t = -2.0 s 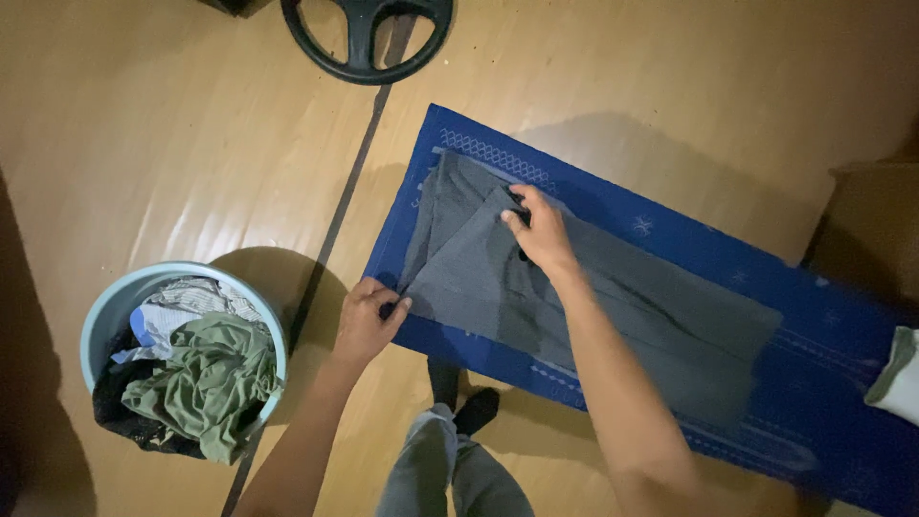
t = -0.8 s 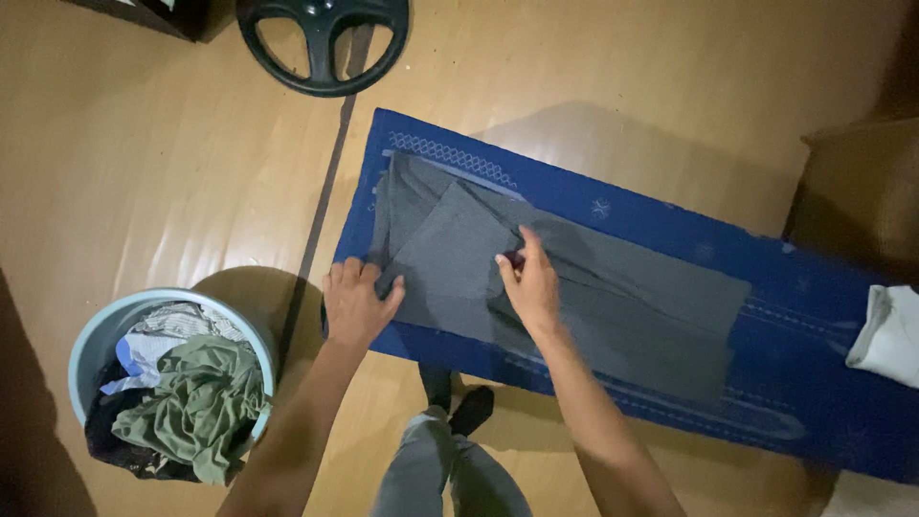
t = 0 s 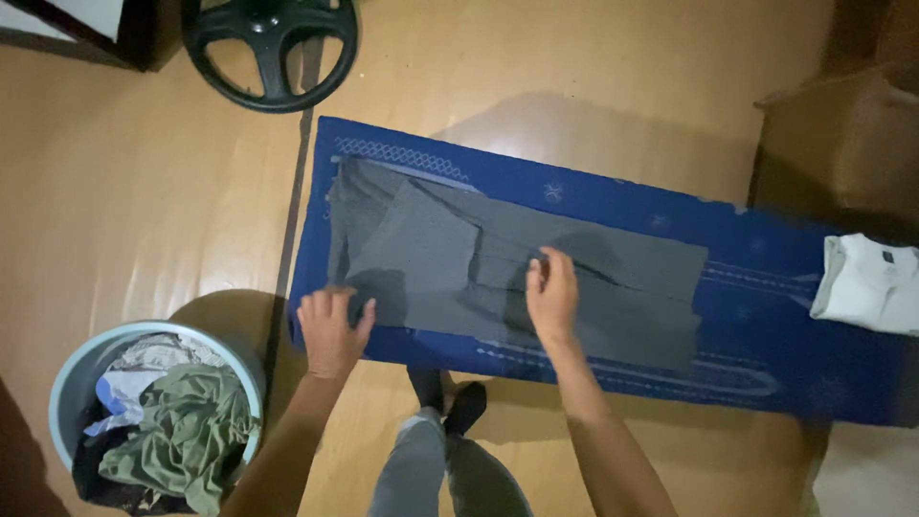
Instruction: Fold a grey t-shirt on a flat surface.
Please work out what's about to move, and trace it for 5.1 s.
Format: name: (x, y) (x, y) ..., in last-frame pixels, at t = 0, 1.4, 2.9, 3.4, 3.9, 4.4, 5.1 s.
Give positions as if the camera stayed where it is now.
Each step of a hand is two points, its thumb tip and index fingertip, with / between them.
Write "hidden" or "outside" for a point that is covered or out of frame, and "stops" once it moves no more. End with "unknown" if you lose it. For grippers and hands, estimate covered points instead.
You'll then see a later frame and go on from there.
grey t-shirt: (514, 267) (520, 253) (511, 258) (518, 257) (492, 252) (440, 242) (438, 240)
left hand: (370, 302)/(351, 291) (495, 253)/(509, 231) (586, 289)/(585, 273) (598, 294)/(596, 250) (627, 292)/(618, 243) (455, 242)/(471, 223) (378, 222)/(399, 222)
right hand: (534, 262)/(542, 249) (700, 254)/(710, 251) (678, 278)/(691, 277) (687, 285)/(679, 265) (626, 272)/(624, 243) (476, 241)/(486, 209) (393, 245)/(410, 211)

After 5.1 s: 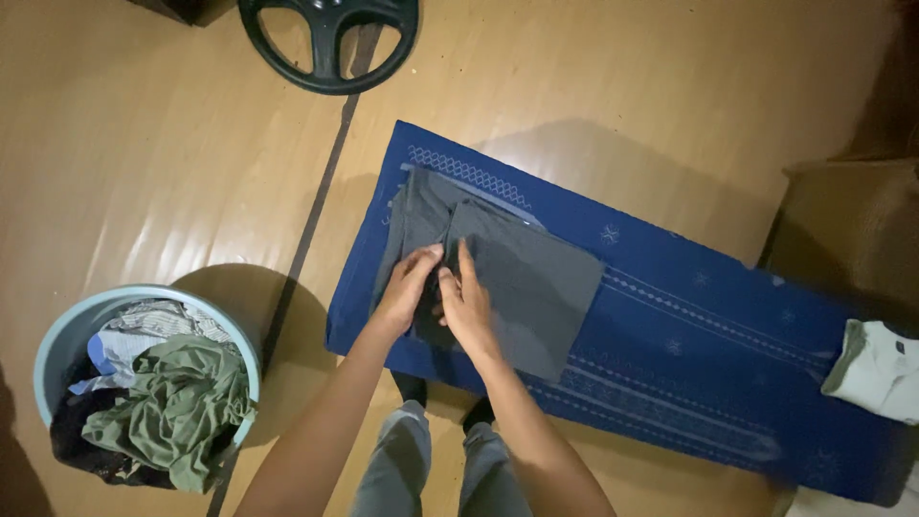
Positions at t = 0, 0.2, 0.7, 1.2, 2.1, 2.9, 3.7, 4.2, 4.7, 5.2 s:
grey t-shirt: (488, 276) (485, 279) (486, 279) (492, 278) (486, 277) (483, 279) (452, 258) (441, 254) (442, 261) (446, 269)
left hand: (432, 249)/(448, 248) (457, 260)/(442, 251) (462, 237)/(446, 239) (457, 237)/(442, 228) (508, 318)/(502, 249) (476, 353)/(500, 252) (435, 249)/(460, 244) (404, 220)/(408, 225) (410, 229)/(390, 205) (439, 265)/(426, 225)
right hand: (444, 274)/(464, 241) (472, 290)/(485, 260) (593, 258)/(600, 253) (597, 269)/(618, 258) (557, 341)/(591, 328) (562, 329)/(562, 316) (455, 282)/(479, 235) (407, 279)/(433, 241) (458, 284)/(481, 276) (448, 287)/(463, 286)

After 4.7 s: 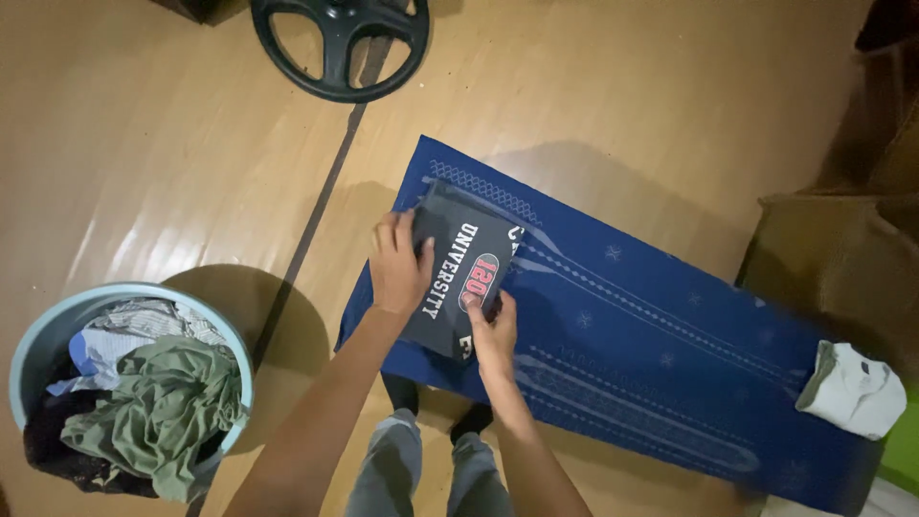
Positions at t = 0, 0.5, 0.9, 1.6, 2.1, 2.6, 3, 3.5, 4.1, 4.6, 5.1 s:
grey t-shirt: (457, 273) (461, 280) (470, 277) (498, 328) (539, 381) (634, 469) (708, 506) (755, 490) (796, 447) (818, 409) (787, 378)
left hand: (429, 240)/(412, 215) (455, 277)/(445, 237) (448, 292)/(454, 281) (439, 326)/(486, 315) (478, 361)/(517, 353) (588, 414)/(590, 412) (685, 482)/(683, 451) (732, 460)/(726, 432) (770, 415)/(767, 408) (778, 380)/(776, 373) (756, 361)/(755, 354)
right hand: (469, 296)/(489, 289) (461, 299)/(474, 299) (477, 325)/(494, 313) (539, 438)/(564, 413) (599, 434)/(591, 408) (683, 504)/(678, 477) outside outside/(773, 509) (834, 482)/(832, 468) (862, 437)/(860, 427) (817, 399)/(818, 386)

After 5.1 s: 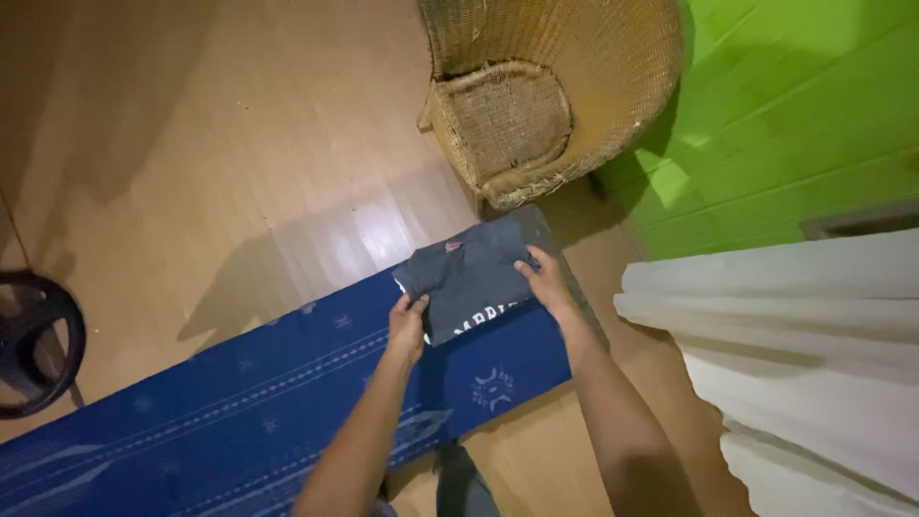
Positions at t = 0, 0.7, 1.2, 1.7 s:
left hand: (427, 296)/(430, 286) (420, 296)/(397, 275) (414, 313)/(399, 292) (410, 322)/(396, 302)
right hand: (514, 265)/(518, 246) (517, 274)/(526, 245) (500, 282)/(506, 250) (498, 274)/(511, 240)

